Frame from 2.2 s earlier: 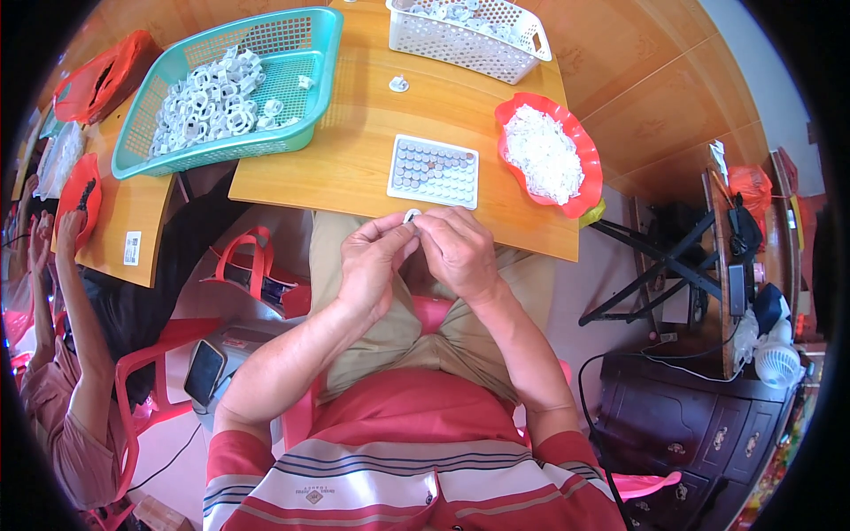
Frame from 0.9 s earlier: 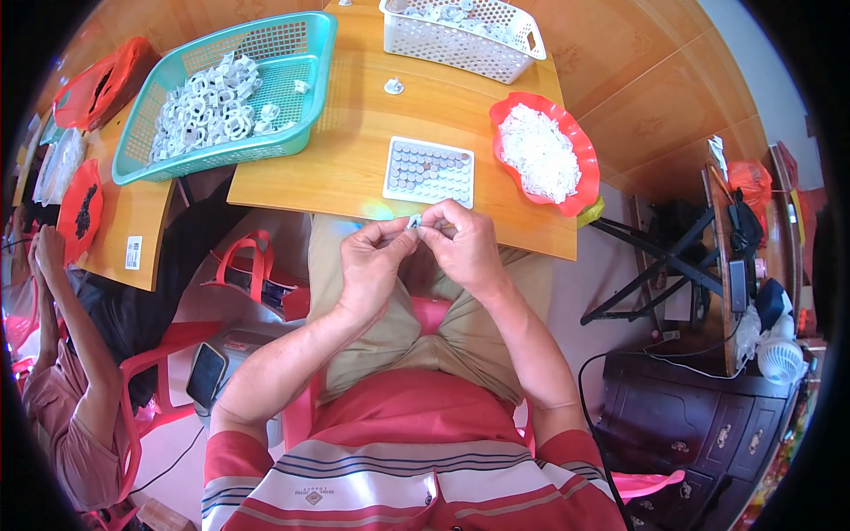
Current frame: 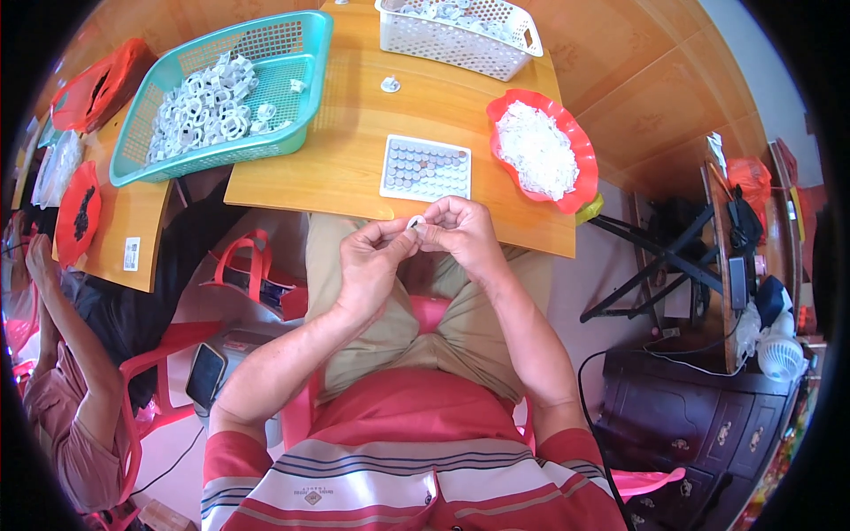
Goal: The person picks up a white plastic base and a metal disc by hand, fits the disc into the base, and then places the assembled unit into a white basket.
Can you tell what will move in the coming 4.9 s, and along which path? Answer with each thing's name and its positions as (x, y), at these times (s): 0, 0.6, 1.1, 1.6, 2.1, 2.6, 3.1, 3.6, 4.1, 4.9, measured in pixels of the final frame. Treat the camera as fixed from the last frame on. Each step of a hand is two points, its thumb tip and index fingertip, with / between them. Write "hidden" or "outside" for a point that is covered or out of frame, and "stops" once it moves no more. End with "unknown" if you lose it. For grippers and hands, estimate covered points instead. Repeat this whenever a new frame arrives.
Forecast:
white round plastic base: (416, 224) (418, 228) (417, 223) (416, 225) (419, 229) (417, 235) (426, 243) (427, 243) (427, 246) hidden
left hand: (412, 232)/(413, 221) (412, 233)/(413, 223) (409, 229)/(409, 217) (410, 228)/(410, 219) (414, 232)/(415, 223) (412, 234)/(414, 225) (420, 240)/(424, 231) stops
right hand: (421, 225)/(425, 220) (425, 229)/(422, 223) (425, 226)/(421, 217) (422, 229)/(418, 222) (425, 234)/(420, 229) (453, 223)/(451, 219) (517, 163)/(509, 150) (517, 159)/(512, 155) (513, 161)/(511, 156) (529, 158)/(527, 146)

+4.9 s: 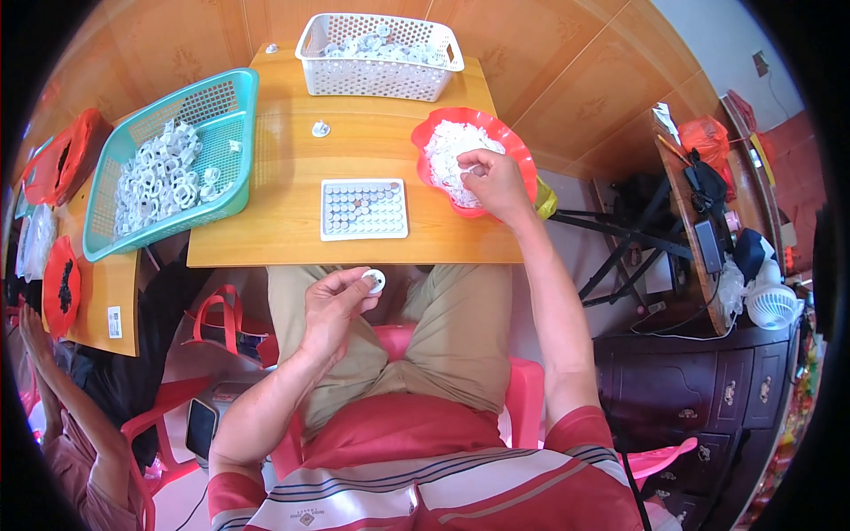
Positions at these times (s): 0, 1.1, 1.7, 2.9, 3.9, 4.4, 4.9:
white round plastic base: hidden (375, 279) (377, 273) (376, 272) (373, 274) (374, 217) hidden
small white plastic cap: (475, 170) (423, 227) (392, 276) (380, 274) (375, 275) hidden hidden
right hand: (463, 174)/(460, 162) (430, 230)/(424, 220) (390, 273)/(386, 266) (383, 275)/(381, 274) (383, 272)/(379, 271) (410, 277)/(402, 274) (406, 283)/(400, 279)

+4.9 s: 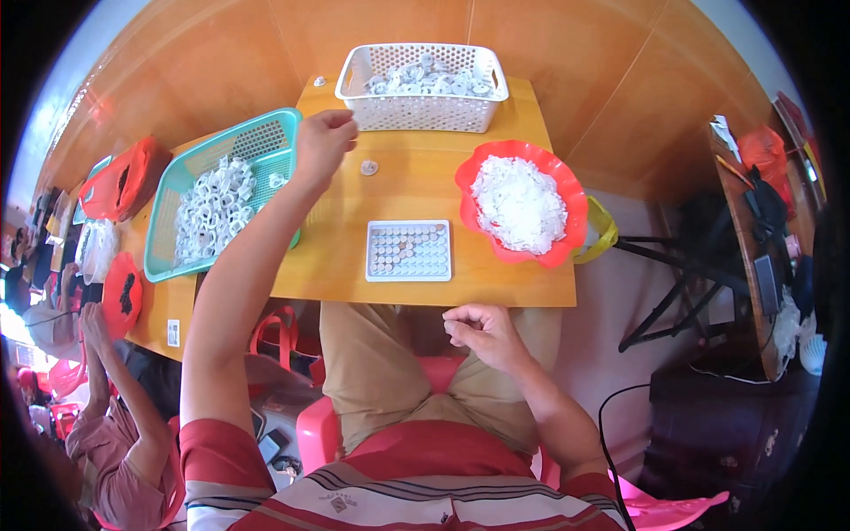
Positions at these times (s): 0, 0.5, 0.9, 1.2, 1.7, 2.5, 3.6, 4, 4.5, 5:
white round plastic base: (275, 181) (275, 181) (275, 181) (278, 181) (251, 165) (358, 282) (375, 297) (378, 295) (386, 296) (387, 299)
small metal disc: hidden hidden hidden hidden hidden hidden hidden hidden (448, 267) (429, 290)
left hand: (351, 122)/(347, 115) (325, 148)/(324, 132) (276, 141)/(273, 133) (275, 185)/(280, 170) (250, 172)/(251, 162) (350, 290)/(352, 271) (369, 303)/(374, 286) (370, 304)/(376, 286) (377, 304)/(383, 284) (382, 305)/(389, 284)
right hand: (449, 325)/(444, 320) (442, 331)/(438, 329) (447, 331)/(442, 328) (442, 336)/(437, 330) (448, 324)/(443, 320) (449, 252)/(453, 240) (452, 236)/(456, 233) (453, 244)/(457, 237) (453, 264)/(452, 260) (430, 289)/(427, 282)

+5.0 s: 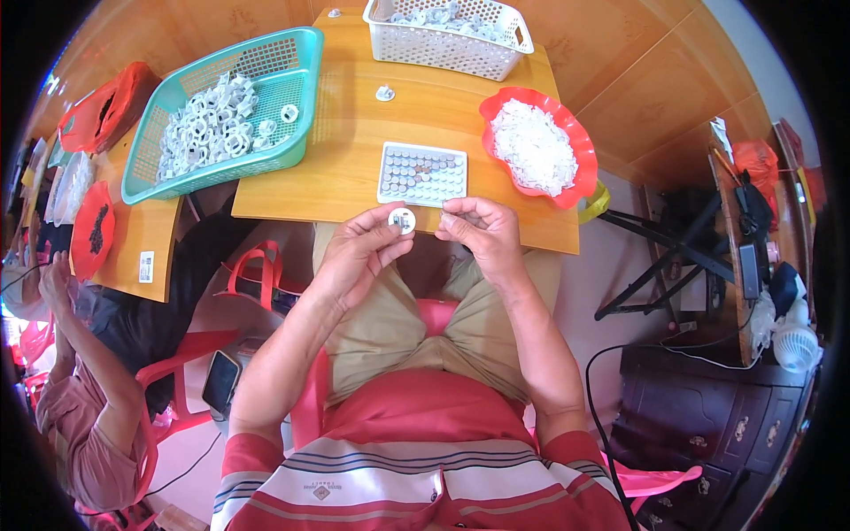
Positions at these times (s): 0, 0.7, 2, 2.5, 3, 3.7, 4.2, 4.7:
white round plastic base: (401, 222) (408, 227) (416, 231) (427, 241) (422, 243) (422, 243) (421, 240) (416, 234)
small metal disc: hidden hidden hidden hidden hidden hidden (450, 169) (440, 226)
left hand: (395, 227)/(402, 207) (404, 229)/(408, 213) (416, 240)/(419, 224) (423, 250)/(425, 232) (415, 244)/(422, 233) (415, 243)/(420, 233) (414, 243)/(419, 233) (410, 237)/(414, 225)
right hand: (448, 215)/(443, 208) (437, 227)/(432, 216) (432, 239)/(431, 231) (434, 242)/(434, 230) (437, 238)/(435, 228) (456, 168)/(458, 159) (458, 174)/(464, 173) (444, 223)/(446, 218)

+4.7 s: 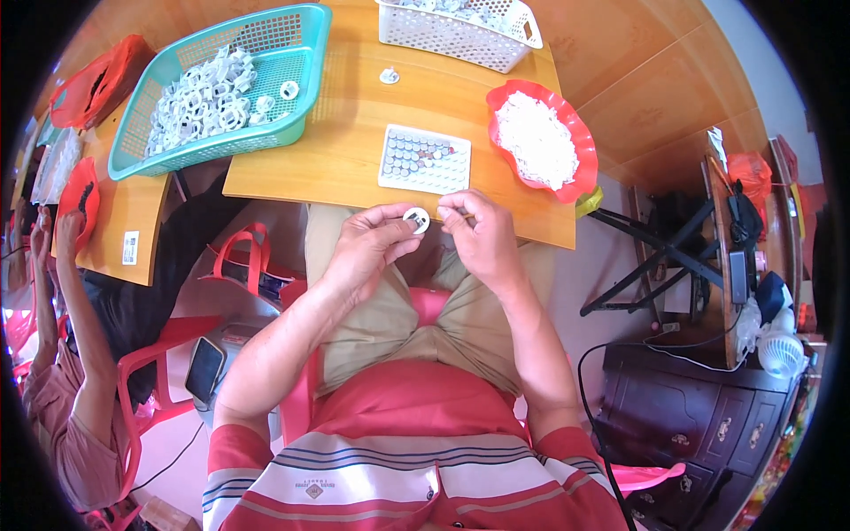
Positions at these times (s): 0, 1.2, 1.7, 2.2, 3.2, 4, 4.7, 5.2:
small metal disc: (441, 212) (417, 223) hidden hidden hidden hidden hidden hidden
right hand: (445, 210)/(448, 205) (426, 228)/(427, 221) (428, 226)/(425, 220) (426, 227)/(421, 221) (426, 227)/(421, 219) (430, 226)/(432, 216) stops

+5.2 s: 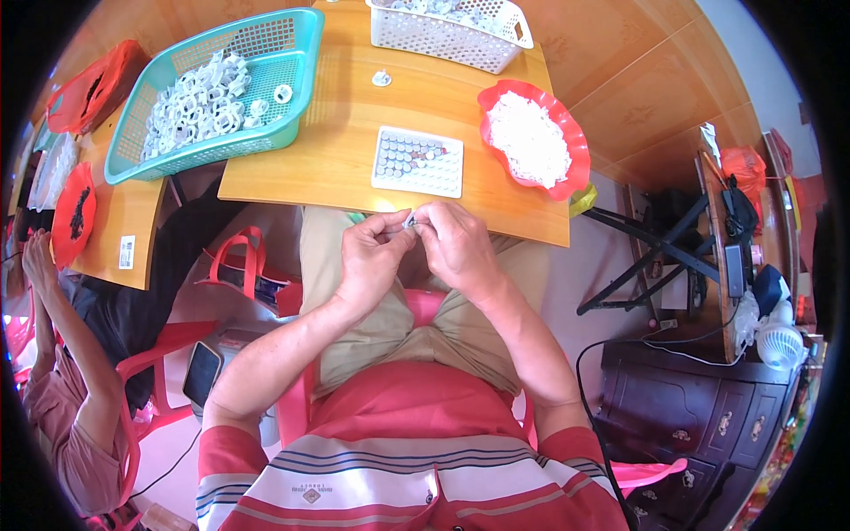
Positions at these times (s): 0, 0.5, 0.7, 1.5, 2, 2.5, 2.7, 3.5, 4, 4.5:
white round plastic base: (409, 220) (409, 223) (411, 221) (421, 225) (423, 225) (425, 229) (426, 229) (421, 235) stops
right hand: (425, 226)/(426, 219) (424, 229)/(426, 222) (424, 226)/(429, 219) (426, 225)/(431, 222) (427, 227)/(423, 219) (433, 230)/(427, 221) (432, 233)/(429, 224) (425, 238)/(423, 233) (482, 187)/(482, 183) (512, 149)/(501, 141)

